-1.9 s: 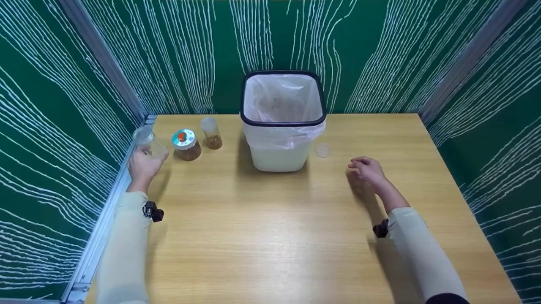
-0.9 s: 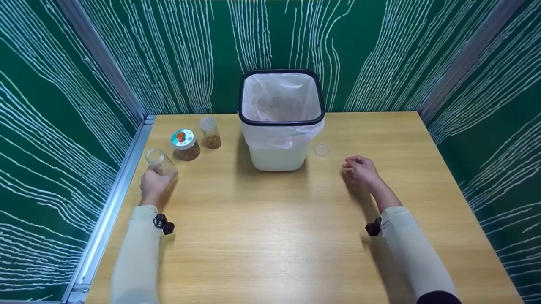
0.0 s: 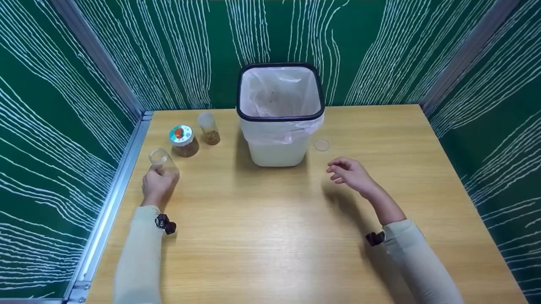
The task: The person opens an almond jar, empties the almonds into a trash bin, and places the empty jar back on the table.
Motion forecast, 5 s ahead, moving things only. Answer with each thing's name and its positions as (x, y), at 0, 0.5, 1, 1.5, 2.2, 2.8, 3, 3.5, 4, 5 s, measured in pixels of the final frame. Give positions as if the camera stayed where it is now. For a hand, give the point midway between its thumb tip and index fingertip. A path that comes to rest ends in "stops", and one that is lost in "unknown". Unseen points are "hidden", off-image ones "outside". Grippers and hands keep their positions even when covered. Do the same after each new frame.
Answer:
left hand: (178, 167) (178, 174) (187, 188) (207, 176) (218, 140) (222, 139) (222, 140) (222, 135) (225, 133) (230, 139)
right hand: (340, 164) (327, 173) (311, 181) (305, 171) (320, 160) (328, 156) (330, 157) (328, 162) (325, 167) (321, 171)

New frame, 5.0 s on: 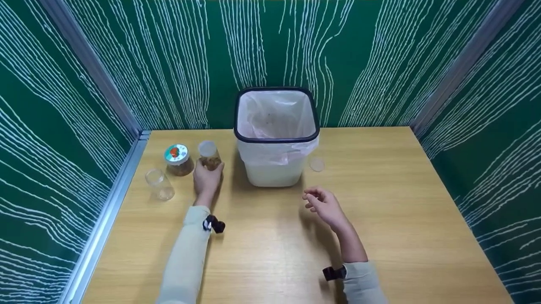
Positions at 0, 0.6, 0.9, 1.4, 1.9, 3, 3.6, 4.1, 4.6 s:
clear almond jar: (210, 156) (218, 180) (226, 190) (238, 196) (253, 204) (271, 207) stops
translucent plastic jar lid: (207, 149) (216, 171) (228, 181) (247, 190) (265, 200) (287, 203) (294, 202) (294, 201) (292, 205)
left hand: (226, 159) (234, 182) (241, 190) (250, 196) (262, 202) (277, 207) (284, 209) stops
right hand: (317, 192) (301, 194) (299, 192) (295, 190) (293, 194) (296, 203) (300, 199) (301, 199) (298, 204)

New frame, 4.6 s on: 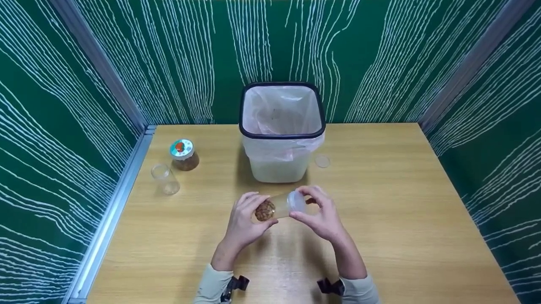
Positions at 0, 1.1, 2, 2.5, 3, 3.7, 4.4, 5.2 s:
right hand: (303, 200) (304, 199) (312, 193) (307, 198) (310, 190) (306, 201) (307, 196) (309, 205)

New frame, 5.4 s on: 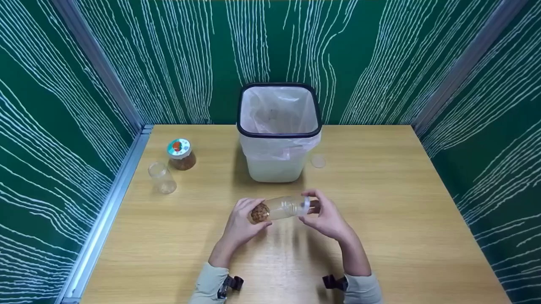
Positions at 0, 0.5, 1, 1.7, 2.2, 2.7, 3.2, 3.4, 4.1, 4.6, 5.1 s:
clear almond jar: (273, 209) (272, 210) (272, 210) (273, 212) (273, 213) (274, 213) (273, 214) (272, 215) (273, 217) stops
translucent plastic jar lid: (305, 206) (313, 201) (310, 204) (324, 181) (331, 170) (334, 164) (333, 164) (332, 164) stops
left hand: (279, 210) (278, 210) (278, 211) (278, 213) (278, 213) (280, 214) (278, 214) (278, 214) (278, 216) stops
right hand: (312, 204) (322, 198) (318, 200) (334, 177) (340, 165) (343, 161) (345, 159) (345, 159) (342, 164) (345, 158) (347, 141)

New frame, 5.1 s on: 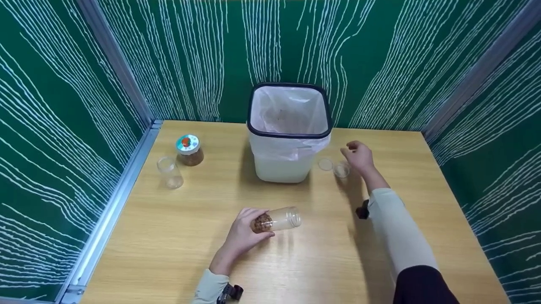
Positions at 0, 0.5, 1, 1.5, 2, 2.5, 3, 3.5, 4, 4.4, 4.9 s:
clear almond jar: (276, 220) (276, 221) (276, 221) (276, 222) (276, 222) (276, 222) (274, 221) (268, 214) (255, 198) (238, 179) (220, 153)
left hand: (282, 221) (282, 221) (282, 222) (282, 222) (282, 222) (282, 223) (281, 220) (274, 214) (261, 199) (243, 180) (226, 154)
right hand: (356, 145) (354, 130) (349, 119) (347, 111) (347, 108) (340, 110) stops

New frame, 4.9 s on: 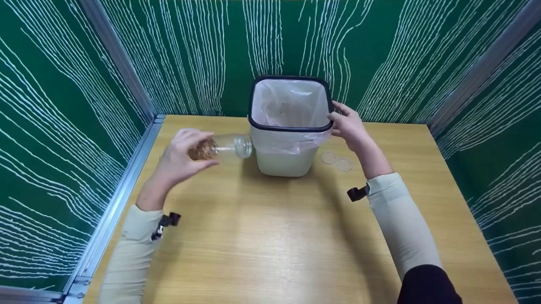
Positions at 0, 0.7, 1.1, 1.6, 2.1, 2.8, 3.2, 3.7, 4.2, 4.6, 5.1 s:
clear almond jar: (221, 147) (215, 106) (226, 100) (233, 96) (240, 95) (246, 95) (248, 99) (251, 99) (252, 98) (252, 98) (258, 96)
left hand: (227, 148) (220, 107) (231, 100) (238, 95) (242, 93) (248, 93) (249, 97) (252, 95) (255, 93) (257, 93) (262, 88)

